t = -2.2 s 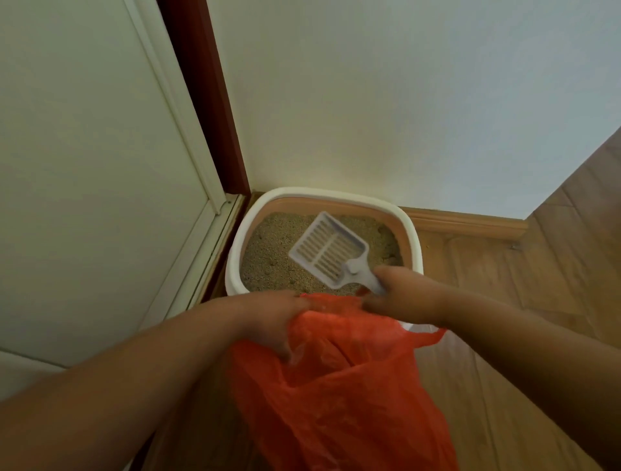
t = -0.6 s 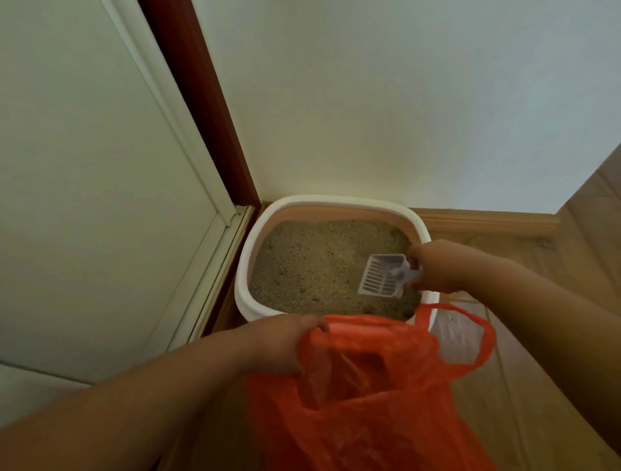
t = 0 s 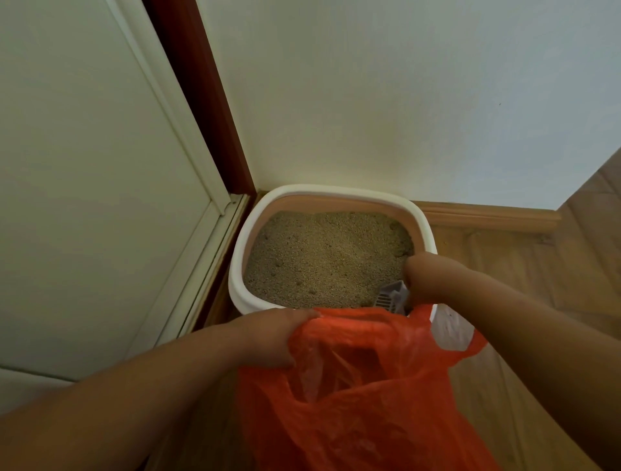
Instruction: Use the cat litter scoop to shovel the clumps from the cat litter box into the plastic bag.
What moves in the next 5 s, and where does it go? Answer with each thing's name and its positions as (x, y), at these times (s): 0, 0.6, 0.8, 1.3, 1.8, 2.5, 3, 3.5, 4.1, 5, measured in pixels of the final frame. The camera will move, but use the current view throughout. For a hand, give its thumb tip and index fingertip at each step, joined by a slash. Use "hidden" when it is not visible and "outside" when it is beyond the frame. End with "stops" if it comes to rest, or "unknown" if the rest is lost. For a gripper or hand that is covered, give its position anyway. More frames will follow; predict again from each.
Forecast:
grey slotted litter scoop: (393, 296) (370, 289) (366, 289) (339, 285) (306, 275) (280, 259) (303, 238) (343, 243) (343, 251) (347, 293)
red plastic bag: (359, 393) (344, 389) (342, 388) (335, 379) (316, 369) (291, 359) (312, 356) (345, 367) (344, 368) (352, 366)
left hand: (296, 358)/(323, 305) (284, 353)/(308, 302) (283, 352)/(306, 302) (275, 331)/(296, 295) (261, 321)/(279, 285) (246, 316)/(259, 280) (270, 309)/(281, 275) (297, 306)/(313, 270) (291, 307)/(306, 265) (281, 287)/(291, 257)
right hand: (405, 307)/(416, 293) (392, 293)/(394, 284) (390, 291)/(392, 286) (355, 289)/(362, 286) (324, 279)/(330, 281) (294, 264)/(297, 268) (325, 254)/(327, 241) (369, 262)/(370, 248) (371, 265)/(370, 252) (390, 283)/(377, 272)

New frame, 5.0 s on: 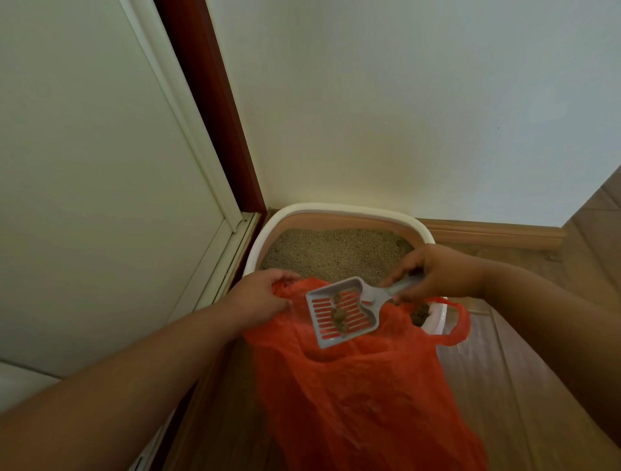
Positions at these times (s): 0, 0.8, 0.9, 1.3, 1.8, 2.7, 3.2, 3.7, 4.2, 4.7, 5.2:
grey slotted litter scoop: (355, 307) (354, 334) (358, 335) (349, 310) (375, 251) (391, 263) (409, 241) (407, 243) (410, 272) (412, 286) (410, 300)
red plastic bag: (361, 381) (359, 379) (359, 379) (354, 385) (348, 387) (349, 376) (349, 353) (354, 350) (354, 363) (352, 362) (356, 375)
left hand: (292, 302)/(301, 273) (294, 299)/(305, 273) (295, 300)/(305, 272) (288, 309)/(302, 284) (284, 329)/(301, 316) (294, 325)/(309, 315) (295, 328)/(315, 317) (301, 327)/(318, 320) (295, 345)/(317, 340) (292, 328)/(298, 328) (281, 345)/(315, 364)
right hand: (398, 298)/(385, 287) (379, 306)/(377, 308) (379, 307)/(375, 308) (383, 289)/(370, 283) (400, 258)/(398, 252) (416, 251)/(419, 237) (421, 218)/(424, 206) (409, 225)/(409, 221) (416, 252)/(414, 243) (425, 270)/(414, 257) (428, 289)/(419, 280)

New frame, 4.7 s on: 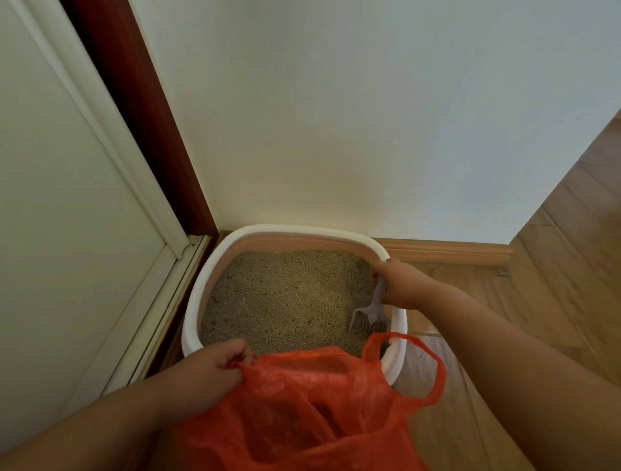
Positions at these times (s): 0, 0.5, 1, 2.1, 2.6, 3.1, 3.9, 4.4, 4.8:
grey slotted litter scoop: (372, 313) (370, 328) (367, 332) (328, 353) (288, 349) (264, 344) (243, 327) (277, 296) (320, 286)
red plastic bag: (306, 413) (310, 430) (312, 433) (293, 446) (278, 432) (261, 428) (248, 427) (279, 420) (306, 414)
left hand: (237, 376)/(242, 377) (221, 400)/(261, 422) (258, 413)/(292, 404) (224, 402)/(254, 420) (203, 392)/(231, 399) (189, 394)/(213, 408) (184, 384)/(205, 395) (219, 354)/(241, 357) (264, 340)/(271, 330)
right hand: (384, 295)/(373, 282) (388, 315)/(378, 306) (385, 324)/(381, 319) (341, 360)/(347, 355) (298, 357)/(301, 350) (266, 350)/(276, 339) (256, 337)/(261, 332) (298, 312)/(303, 310) (340, 303)/(347, 299)

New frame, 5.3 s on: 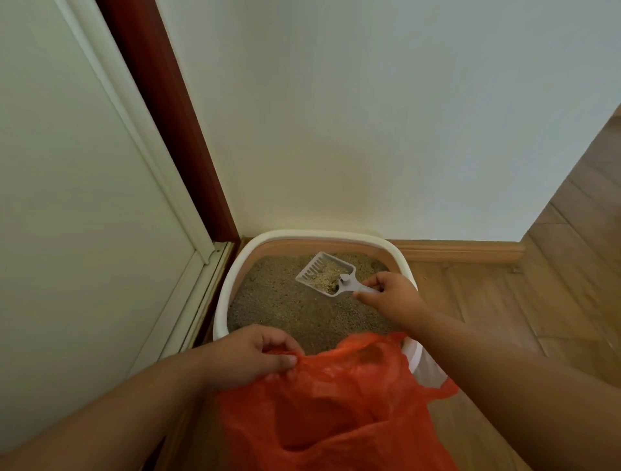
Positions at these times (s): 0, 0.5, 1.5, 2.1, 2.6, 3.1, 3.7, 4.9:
grey slotted litter scoop: (336, 278) (342, 277) (336, 288) (346, 283) (337, 284) (317, 338) (322, 365) (317, 368)
red plastic bag: (330, 410) (326, 416) (328, 413) (329, 404) (329, 405) (339, 411) stops
left hand: (295, 359)/(303, 361) (271, 364)/(293, 370) (264, 357)/(272, 356) (270, 362)/(284, 319) (264, 378)/(284, 317) (255, 364)/(276, 305) (263, 367)/(284, 301) (261, 365)/(284, 301)
right hand: (354, 296)/(362, 293) (360, 293)/(368, 290) (358, 303)/(365, 298) (366, 302)/(373, 298) (361, 300)/(368, 293) (355, 326)/(347, 315) (352, 342)/(343, 337) (338, 336)/(329, 339)

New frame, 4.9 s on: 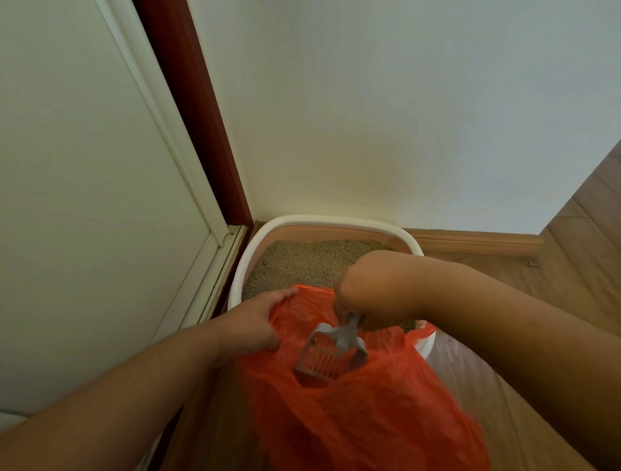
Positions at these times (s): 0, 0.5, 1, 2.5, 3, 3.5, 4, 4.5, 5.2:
grey slotted litter scoop: (334, 350) (333, 346) (330, 351) (297, 320) (291, 318) (281, 314) (275, 301) (288, 280) (336, 275)
red plastic bag: (357, 390) (357, 391) (353, 392) (330, 396) (320, 389) (311, 391) (306, 386) (319, 385) (352, 388)
left hand: (277, 345)/(300, 283) (275, 345)/(299, 286) (265, 346)/(291, 285) (247, 363)/(281, 362) (241, 363)/(273, 360) (239, 365)/(271, 360) (231, 365)/(263, 362) (242, 357)/(273, 351) (280, 338)/(302, 309)
right hand: (356, 320)/(346, 322) (355, 315)/(354, 319) (369, 330)/(360, 332) (322, 319)/(320, 319) (313, 313)/(314, 314) (297, 316)/(297, 316) (294, 306)/(293, 297) (317, 293)/(317, 283) (370, 290)/(368, 278)

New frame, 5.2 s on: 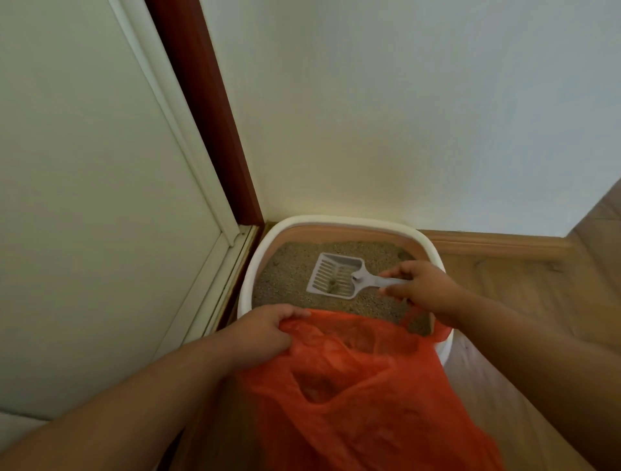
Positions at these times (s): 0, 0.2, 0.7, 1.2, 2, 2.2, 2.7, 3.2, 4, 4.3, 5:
grey slotted litter scoop: (348, 278) (354, 271) (354, 279) (351, 340) (358, 289) (374, 250) (392, 280) (405, 284) (396, 273) (391, 269) (365, 264)
red plastic bag: (364, 396) (368, 393) (365, 399) (366, 398) (357, 401) (356, 405) (354, 398) (340, 386) (340, 378) (340, 375) (353, 381)
left hand: (290, 342)/(313, 312) (294, 338)/(313, 298) (283, 346)/(303, 297) (278, 349)/(300, 292) (278, 358)/(309, 333) (276, 356)/(310, 354) (272, 349)/(303, 350) (271, 350)/(306, 346) (281, 350)/(310, 345) (279, 352)/(308, 348) (283, 348)/(315, 345)
right hand: (384, 293)/(381, 282) (391, 289)/(388, 277) (403, 286)/(395, 272) (390, 311)/(367, 312) (408, 287)/(397, 278) (409, 265)/(410, 265) (401, 299)/(399, 301) (403, 303)/(413, 303) (398, 289)/(404, 291) (392, 285)/(401, 287) (379, 286)/(386, 287)

